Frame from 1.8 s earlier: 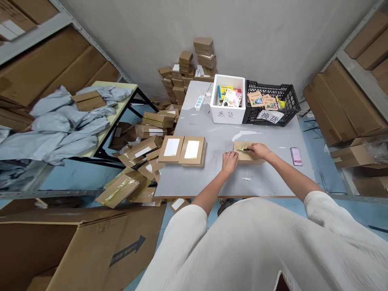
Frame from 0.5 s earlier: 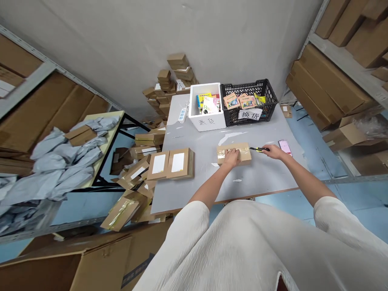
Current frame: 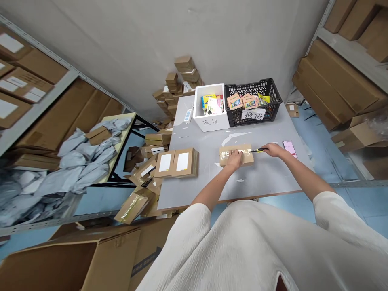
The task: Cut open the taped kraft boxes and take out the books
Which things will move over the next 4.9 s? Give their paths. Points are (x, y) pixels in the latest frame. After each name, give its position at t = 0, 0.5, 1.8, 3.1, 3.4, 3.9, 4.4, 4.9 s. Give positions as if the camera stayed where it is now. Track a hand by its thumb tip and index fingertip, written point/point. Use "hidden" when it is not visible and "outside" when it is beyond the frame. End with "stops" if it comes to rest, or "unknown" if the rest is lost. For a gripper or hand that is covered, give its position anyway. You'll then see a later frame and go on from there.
black and yellow utility knife: (260, 150) (265, 155) (265, 154) (268, 146) (260, 148) (242, 146) (248, 157) (251, 150)
left hand: (242, 163)/(242, 156) (242, 163)/(242, 156) (240, 151)/(241, 148) (240, 153)/(243, 145) (240, 154)/(241, 146) (233, 163)/(231, 158) (226, 156)/(227, 155) (243, 165)/(239, 150)
right hand: (263, 151)/(262, 152) (261, 157)/(265, 160) (263, 156)/(260, 154) (268, 151)/(266, 145) (261, 151)/(260, 146) (243, 150)/(243, 148) (242, 157)/(246, 157) (248, 151)/(251, 150)

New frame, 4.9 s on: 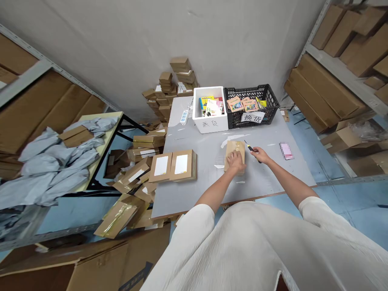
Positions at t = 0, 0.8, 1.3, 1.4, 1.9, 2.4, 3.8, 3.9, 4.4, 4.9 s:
black and yellow utility knife: (253, 151) (254, 154) (257, 152) (257, 152) (262, 157) (260, 155) (264, 146) (263, 148) (263, 153) (264, 156)
left hand: (245, 166)/(240, 152) (239, 166)/(241, 158) (239, 167)/(241, 158) (239, 167)/(241, 159) (239, 167)/(240, 158) (237, 156)/(238, 149) (237, 157)/(239, 149) (238, 157)/(238, 150) (236, 162)/(236, 154) (229, 167)/(228, 160)
right hand: (250, 152)/(252, 151) (251, 156)/(253, 160) (257, 155)/(255, 155) (255, 154)/(254, 154) (258, 161)/(262, 162) (259, 156)/(257, 158) (264, 155)/(263, 150) (265, 156)/(263, 151) (262, 164)/(263, 161) (260, 166)/(263, 163)

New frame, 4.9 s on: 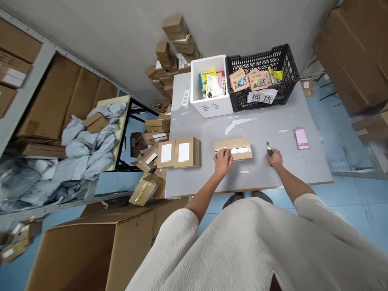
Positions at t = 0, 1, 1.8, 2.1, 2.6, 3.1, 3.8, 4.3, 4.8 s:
black and yellow utility knife: (269, 150) hidden (257, 168) stops
left hand: (231, 157)/(230, 149) (223, 155)/(221, 143) (220, 155)/(223, 158) (226, 165)/(228, 160) (225, 164)/(225, 154) (225, 163)/(223, 141) stops
right hand: (267, 155)/(271, 151) (247, 145)/(245, 136) (244, 136)/(244, 135) (245, 145)/(244, 135) (242, 149)/(243, 135) (244, 147)/(244, 133) (259, 147)/(260, 138) (244, 144)/(240, 141) (239, 155)/(234, 153)

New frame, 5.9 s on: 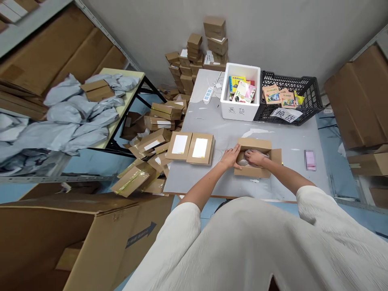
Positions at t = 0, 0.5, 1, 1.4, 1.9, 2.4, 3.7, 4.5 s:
taped kraft cardboard box: (253, 158) (254, 155) (253, 148) (254, 144) (256, 143) (253, 139) (250, 124) (250, 124)
translucent white wrapping bag: (250, 158) (257, 155) (262, 160) (254, 174) (256, 172) (256, 172) (257, 171) (260, 168)
left hand: (242, 170)/(242, 144) (241, 168)/(243, 144) (243, 160)/(243, 139) (244, 155)/(242, 135) (246, 156)/(247, 144) (238, 150)/(239, 148) (251, 174)/(253, 169) (259, 171)/(259, 163)
right hand: (249, 160)/(248, 160) (265, 152)/(261, 150) (271, 157)/(269, 157) (259, 174)/(258, 173) (271, 163)/(272, 155) (268, 151)/(267, 149) (259, 176)/(264, 166) (261, 165)/(263, 167)

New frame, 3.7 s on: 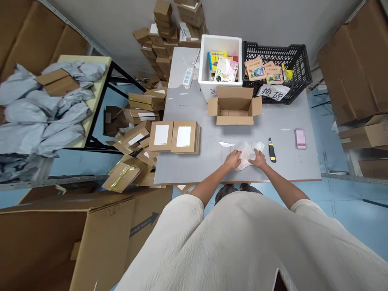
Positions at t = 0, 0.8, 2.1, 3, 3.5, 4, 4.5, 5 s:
translucent white wrapping bag: (246, 155) (247, 152) (238, 111) (230, 108) stops
small peach picture book: (242, 158) (243, 156) (235, 153) (237, 152) (238, 152) (237, 154) (241, 148) (240, 150)
left hand: (239, 160)/(242, 154) (247, 155)/(247, 147) (228, 130)/(231, 124) (232, 145)/(235, 141) (237, 159)/(235, 153) (234, 151)/(232, 150) (235, 154)/(232, 151) (240, 147)/(239, 148)
right hand: (249, 160)/(254, 150) (248, 149)/(250, 150) (246, 112)/(245, 108) (250, 144)/(245, 141) (243, 155)/(244, 152) (242, 154)/(241, 154) (244, 150)/(246, 147) (242, 152)/(241, 149)

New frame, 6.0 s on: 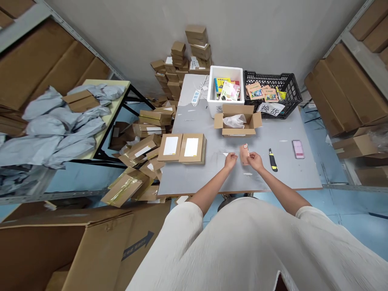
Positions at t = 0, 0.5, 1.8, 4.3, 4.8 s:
translucent white wrapping bag: (235, 121) (235, 121) (235, 121) (235, 125) (239, 130)
small peach picture book: (244, 154) (240, 156) (271, 122) hidden hidden
left hand: (239, 155)/(238, 154) (239, 153)/(238, 156) (266, 131)/(263, 132) unknown
right hand: (247, 157)/(247, 157) (246, 159)/(245, 154) (274, 131)/(274, 132) (255, 125)/(250, 130) (261, 132)/(257, 133)

